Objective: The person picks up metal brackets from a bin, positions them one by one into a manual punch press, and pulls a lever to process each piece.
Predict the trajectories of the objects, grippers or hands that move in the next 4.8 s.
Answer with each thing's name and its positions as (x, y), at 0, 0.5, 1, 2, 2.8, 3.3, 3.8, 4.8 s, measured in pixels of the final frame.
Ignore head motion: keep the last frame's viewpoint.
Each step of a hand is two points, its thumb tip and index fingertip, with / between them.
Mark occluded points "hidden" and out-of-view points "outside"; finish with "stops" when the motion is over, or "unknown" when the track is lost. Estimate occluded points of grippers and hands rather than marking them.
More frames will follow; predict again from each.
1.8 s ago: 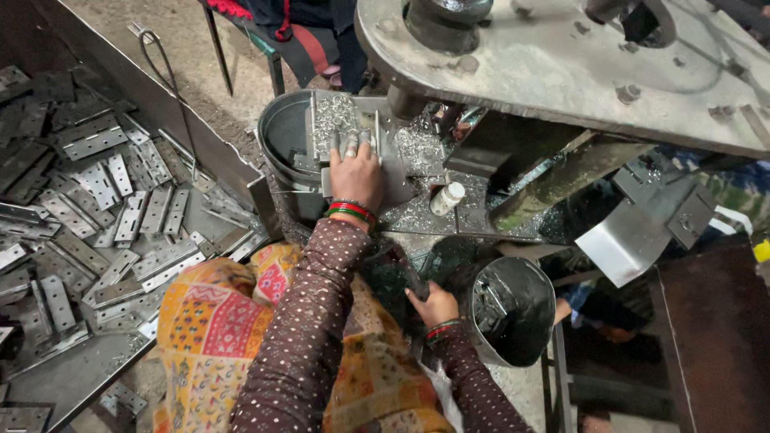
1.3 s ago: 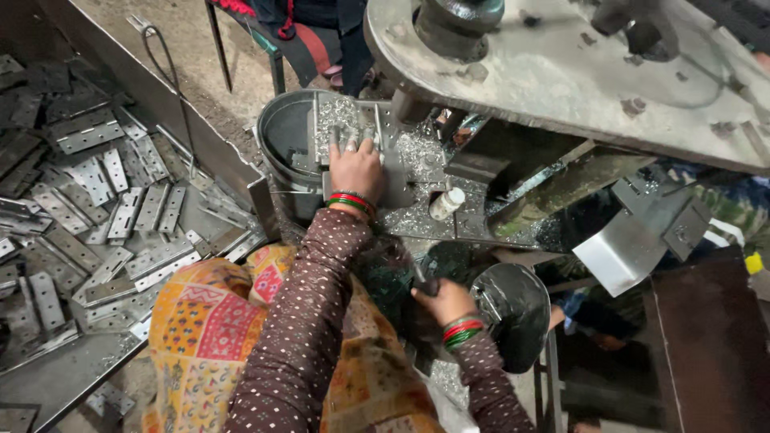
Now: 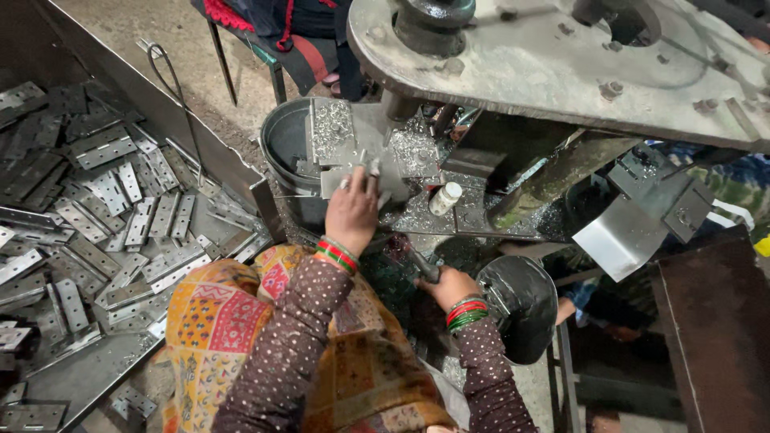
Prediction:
stack of perforated steel hinges: (368, 176) (375, 171) (369, 160) (369, 152) (365, 142) (366, 128) hidden hidden
left hand: (378, 191)/(377, 171) (394, 188)/(381, 185) (386, 181)/(376, 176) (389, 172)/(380, 169) (375, 172)/(373, 169) (377, 164)/(377, 165) (260, 196)/(256, 179) (142, 220)/(131, 217)
right hand: (416, 283)/(435, 280) (418, 282)/(436, 280) (412, 282)/(430, 280) (411, 284)/(431, 285) (410, 287)/(426, 289) (411, 285)/(429, 287) (421, 273)/(440, 271) (428, 277)/(448, 271)

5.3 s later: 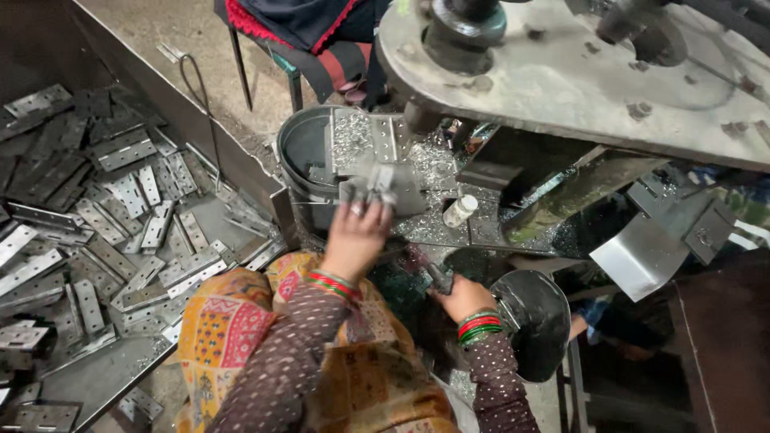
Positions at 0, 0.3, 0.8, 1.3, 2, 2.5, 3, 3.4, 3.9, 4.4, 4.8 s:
metal press lever with dark handle: (428, 267) (429, 269) (424, 272) (429, 265) (431, 273) (430, 267) (426, 278) (421, 286) (429, 265) stops
stack of perforated steel hinges: (375, 186) (391, 191) (388, 172) (390, 171) (388, 165) (383, 158) (379, 156) (382, 146) (393, 204) (398, 179) (390, 195)
left hand: (390, 222)/(386, 194) (403, 221)/(384, 203) (396, 202)/(390, 188) (396, 207)/(394, 198) (396, 190)/(395, 181) (393, 190)/(391, 178) (392, 185)/(389, 183) (391, 171)/(390, 171) (401, 235)/(396, 210) (404, 184)/(399, 185) (399, 222)/(386, 193)
right hand: (428, 291)/(451, 289) (429, 292)/(451, 286) (424, 300)/(447, 297) (432, 291)/(453, 289) (428, 301)/(448, 302) (436, 298)/(455, 295) (427, 297)/(440, 296) (421, 303)/(436, 302) (431, 290)/(450, 285) stops

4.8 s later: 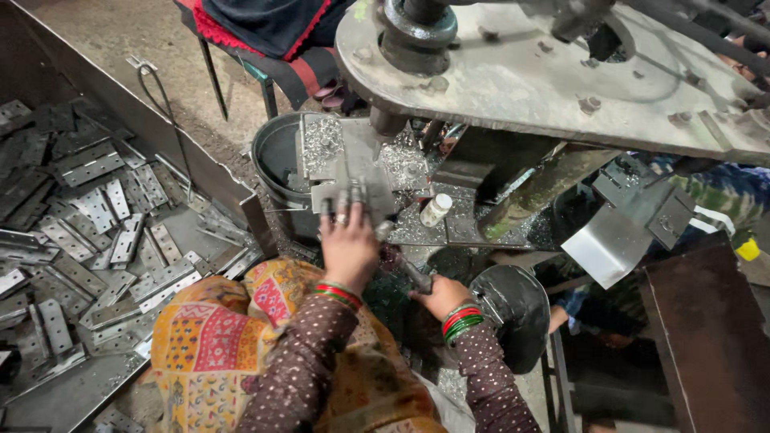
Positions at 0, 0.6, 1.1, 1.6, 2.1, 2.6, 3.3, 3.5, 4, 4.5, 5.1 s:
metal press lever with dark handle: (409, 269) (403, 279) (404, 282) (406, 282) (413, 273) (415, 266) (420, 250) (423, 250) (426, 252) (416, 261) (415, 263)
stack of perforated steel hinges: (365, 197) (365, 177) (361, 166) (356, 154) (355, 147) hidden hidden hidden hidden hidden hidden
stack of perforated steel hinges: hidden hidden hidden hidden hidden hidden (156, 277) (152, 276) (174, 240) (351, 187) (370, 174)
left hand: (375, 224)/(361, 196) (373, 200)/(366, 185) (369, 191)/(367, 181) (368, 178)/(368, 173) (366, 178)/(366, 180) (336, 209)/(335, 195) (146, 278)/(150, 268) (140, 282)/(139, 275) (163, 262)/(156, 236) (352, 217)/(349, 202) (375, 205)/(373, 197)
right hand: (410, 294)/(430, 287) (405, 302)/(420, 303) (404, 302)/(419, 302) (406, 305)/(425, 306) (414, 300)/(438, 300) (412, 292)/(436, 300) (427, 275)/(447, 270) (432, 275)/(452, 271) (428, 277)/(447, 273) (417, 285)/(441, 283) (418, 289)/(439, 287)

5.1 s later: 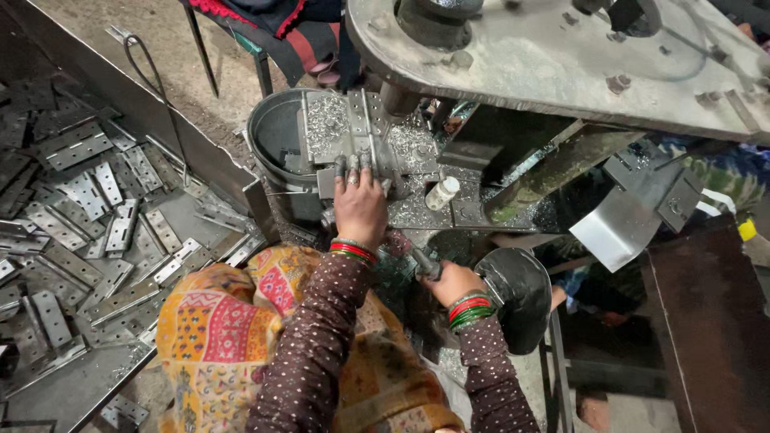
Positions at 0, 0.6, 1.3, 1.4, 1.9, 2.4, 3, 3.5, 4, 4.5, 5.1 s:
stack of perforated steel hinges: (369, 160) (363, 157) (363, 147) (361, 138) (359, 135) (357, 125) (371, 172) (364, 171) (368, 162) (365, 154) (363, 146)
left hand: (375, 192)/(372, 184) (374, 184)/(371, 174) (374, 176)/(371, 170) (374, 168)/(372, 165) (368, 163)/(370, 159) (367, 155)/(369, 153) (391, 206)/(390, 191) (371, 183)/(360, 161) (376, 185)/(369, 171) (375, 184)/(369, 170) (374, 178)/(371, 173)
right hand: (419, 279)/(440, 275) (415, 282)/(434, 281) (422, 285)/(444, 282) (416, 286)/(434, 284) (422, 282)/(442, 284) (410, 283)/(425, 284) (411, 274)/(432, 272) (412, 280)/(435, 278) (412, 280)/(431, 277) (415, 288)/(429, 281) (417, 282)/(435, 284)

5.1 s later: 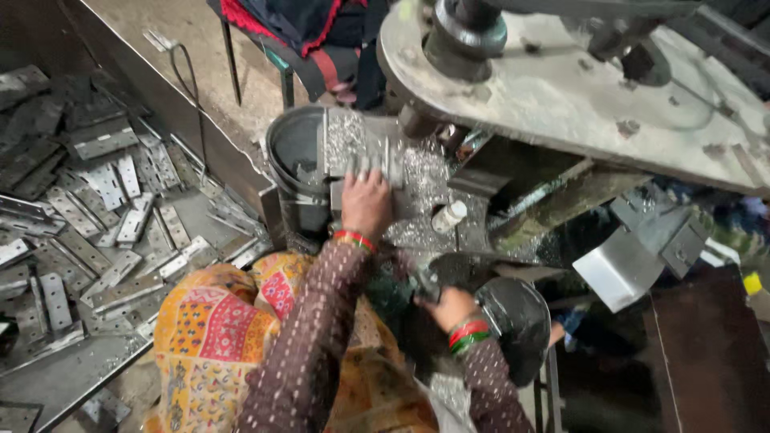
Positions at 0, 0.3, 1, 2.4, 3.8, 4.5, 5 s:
metal press lever with dark handle: (417, 272) (407, 283) (408, 281) (433, 261) (421, 271) (419, 269) (411, 282)
stack of perforated steel hinges: (375, 164) (374, 154) (371, 141) hidden hidden hidden hidden
stack of perforated steel hinges: hidden hidden hidden (103, 188) (244, 226) (384, 190) (380, 176)
left hand: (383, 195)/(380, 190) (380, 185)/(381, 182) (381, 179)/(380, 179) (100, 210)/(83, 197) (222, 251)/(219, 221) (393, 224)/(387, 209) (385, 206)/(382, 196)
right hand: (417, 302)/(434, 305) (408, 303)/(425, 305) (408, 303)/(424, 307) (443, 296)/(466, 289) (421, 294)/(444, 292) (420, 295)/(441, 290) (412, 302)/(430, 301)

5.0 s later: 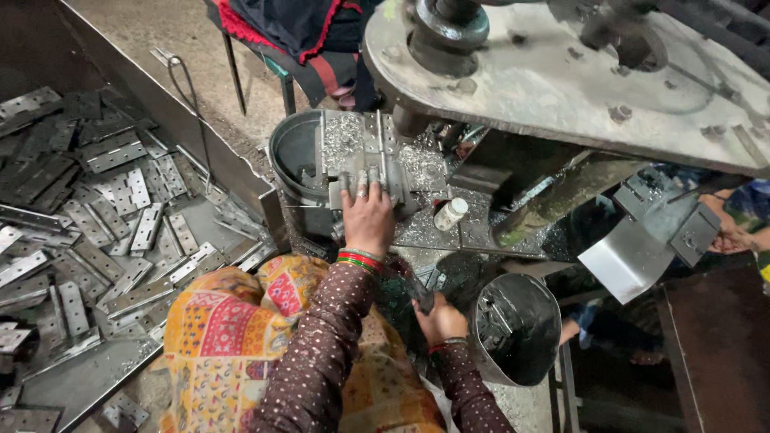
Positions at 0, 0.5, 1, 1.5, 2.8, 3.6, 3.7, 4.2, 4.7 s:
stack of perforated steel hinges: (377, 177) (375, 165) (373, 168) (371, 159) (375, 164) (393, 185) (382, 188) (382, 181) (377, 178)
left hand: (382, 206)/(379, 196) (386, 191)/(381, 183) (383, 202)/(380, 188) (379, 184)/(376, 180) (382, 191)/(379, 178) (410, 209)/(395, 193) (383, 200)/(381, 178) (394, 206)/(387, 193) (389, 208)/(388, 201)

